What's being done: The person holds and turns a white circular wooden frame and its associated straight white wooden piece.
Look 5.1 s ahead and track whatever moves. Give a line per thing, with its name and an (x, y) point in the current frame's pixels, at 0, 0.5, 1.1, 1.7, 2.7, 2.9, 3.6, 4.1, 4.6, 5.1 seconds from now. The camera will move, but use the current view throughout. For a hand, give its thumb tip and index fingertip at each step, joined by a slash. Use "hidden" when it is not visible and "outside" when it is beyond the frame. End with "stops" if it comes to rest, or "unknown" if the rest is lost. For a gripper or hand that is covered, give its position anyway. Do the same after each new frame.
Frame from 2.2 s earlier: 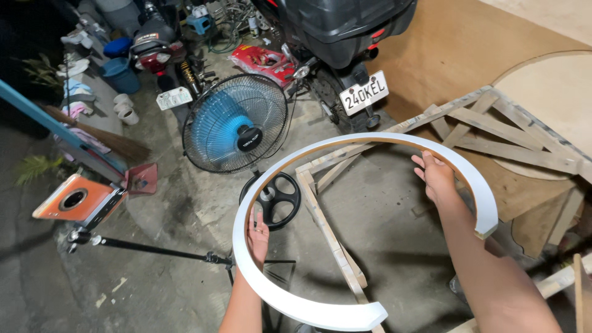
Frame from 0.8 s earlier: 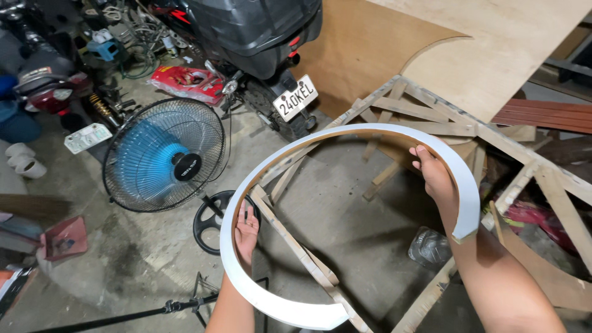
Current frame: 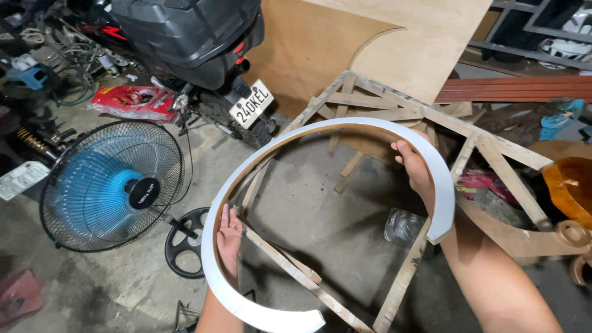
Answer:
white C-shaped wooden ring frame: (273, 146) (267, 142) (267, 142) (270, 140) (260, 147) (261, 145) (252, 136) (258, 145) (268, 144) (265, 142)
left hand: (215, 217)/(220, 209) (205, 219)/(211, 209) (207, 215)/(211, 206) (212, 211)/(218, 203) (205, 217)/(212, 209) (204, 216)/(211, 207) (202, 213)/(206, 203) (204, 215)/(210, 206) (206, 217)/(212, 207) (208, 213)/(214, 205)
right hand: (398, 141)/(412, 131) (394, 142)/(406, 133) (398, 145)/(409, 136) (408, 149)/(419, 140) (394, 144)/(404, 137) (395, 144)/(406, 137) (400, 143)/(414, 133) (399, 143)/(411, 137) (397, 142)/(408, 136) (385, 141)/(395, 135)

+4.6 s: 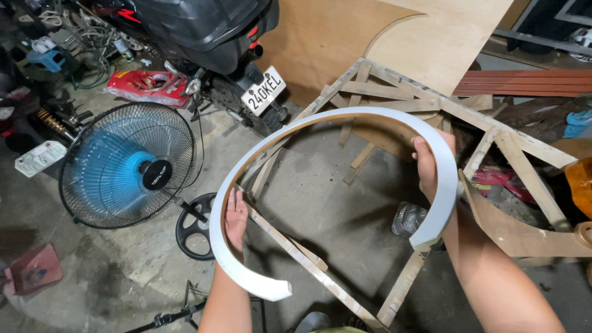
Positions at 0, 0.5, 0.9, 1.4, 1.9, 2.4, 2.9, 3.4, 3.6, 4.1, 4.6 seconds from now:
white C-shaped wooden ring frame: (282, 133) (279, 132) (283, 129) (280, 128) (274, 134) (266, 137) (260, 140) (250, 146) (248, 151) (247, 161) (256, 164)
left hand: (219, 204)/(224, 195) (220, 200)/(226, 192) (221, 203)/(228, 194) (225, 200)/(231, 193) (226, 199)/(233, 194) (215, 204)/(223, 199) (213, 201)/(221, 193) (202, 197)/(224, 192) (207, 197)/(222, 187) (220, 189)/(235, 179) (234, 191)/(243, 181)
right hand: (416, 135)/(429, 130) (405, 134)/(416, 128) (442, 145)/(453, 139) (452, 152)/(462, 147) (452, 153)/(461, 148) (419, 143)/(428, 139) (427, 149)/(437, 146) (438, 162)/(453, 160) (436, 165)/(441, 163) (445, 175)/(449, 171) (442, 188)/(445, 188)

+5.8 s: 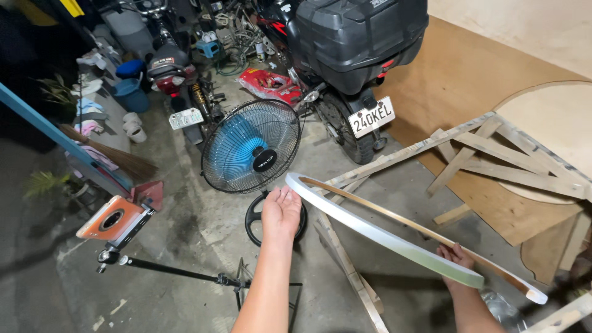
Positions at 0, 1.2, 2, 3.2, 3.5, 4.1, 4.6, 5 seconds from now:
white C-shaped wooden ring frame: (292, 179) (307, 155) (316, 157) (308, 163) (305, 162) (308, 155) (311, 158) (327, 157)
left hand: (279, 190)/(283, 185) (316, 171)/(308, 160) (336, 176)/(321, 162) (359, 186)/(364, 188) (379, 204)/(364, 188) (378, 181)/(357, 171) (411, 167)/(404, 168) (432, 155)/(412, 152)
right hand: (456, 242)/(450, 243) (448, 244)/(444, 243) (451, 254)/(448, 252) (448, 260)/(442, 254) (453, 256)/(446, 252) (444, 259)/(442, 255) (446, 257)/(444, 255) (445, 245)/(437, 250)

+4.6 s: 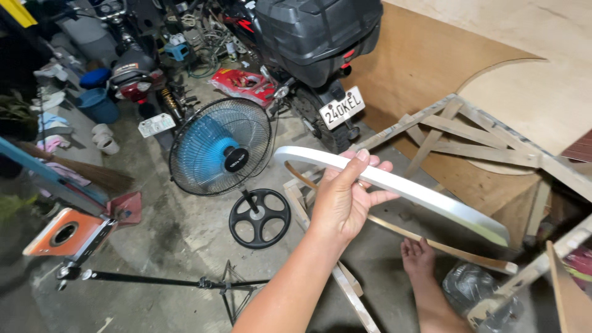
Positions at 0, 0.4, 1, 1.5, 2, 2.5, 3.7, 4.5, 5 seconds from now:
white C-shaped wooden ring frame: (280, 154) (287, 151) (301, 170) (298, 179) (310, 175) (316, 180) (327, 192) (323, 193) (305, 203)
left hand: (364, 154)/(359, 156) (385, 141)/(369, 139) (422, 151)/(398, 150) (439, 166)/(420, 159) (331, 170)/(365, 162) (335, 175)/(372, 172) (308, 196)/(342, 197) (300, 201)/(335, 201) (289, 202)/(320, 201)
right hand: (422, 238)/(420, 236) (418, 226)/(413, 232) (505, 185)/(470, 181) (524, 190)/(498, 185) (545, 218)/(518, 205) (555, 225)/(528, 211) outside/(569, 252) outside/(586, 253) (542, 253)/(509, 227)

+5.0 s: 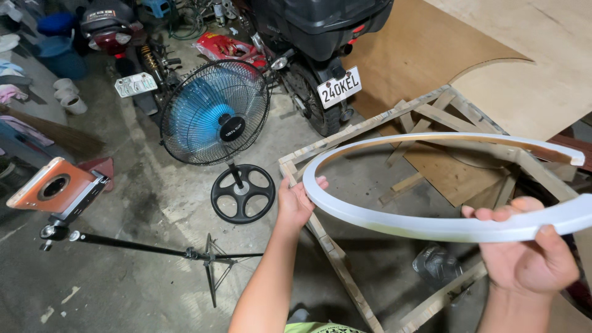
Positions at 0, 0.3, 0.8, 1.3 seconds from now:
right hand: (544, 230)/(516, 206) (492, 215)/(473, 191) (470, 209)/(455, 187) (458, 214)/(442, 186)

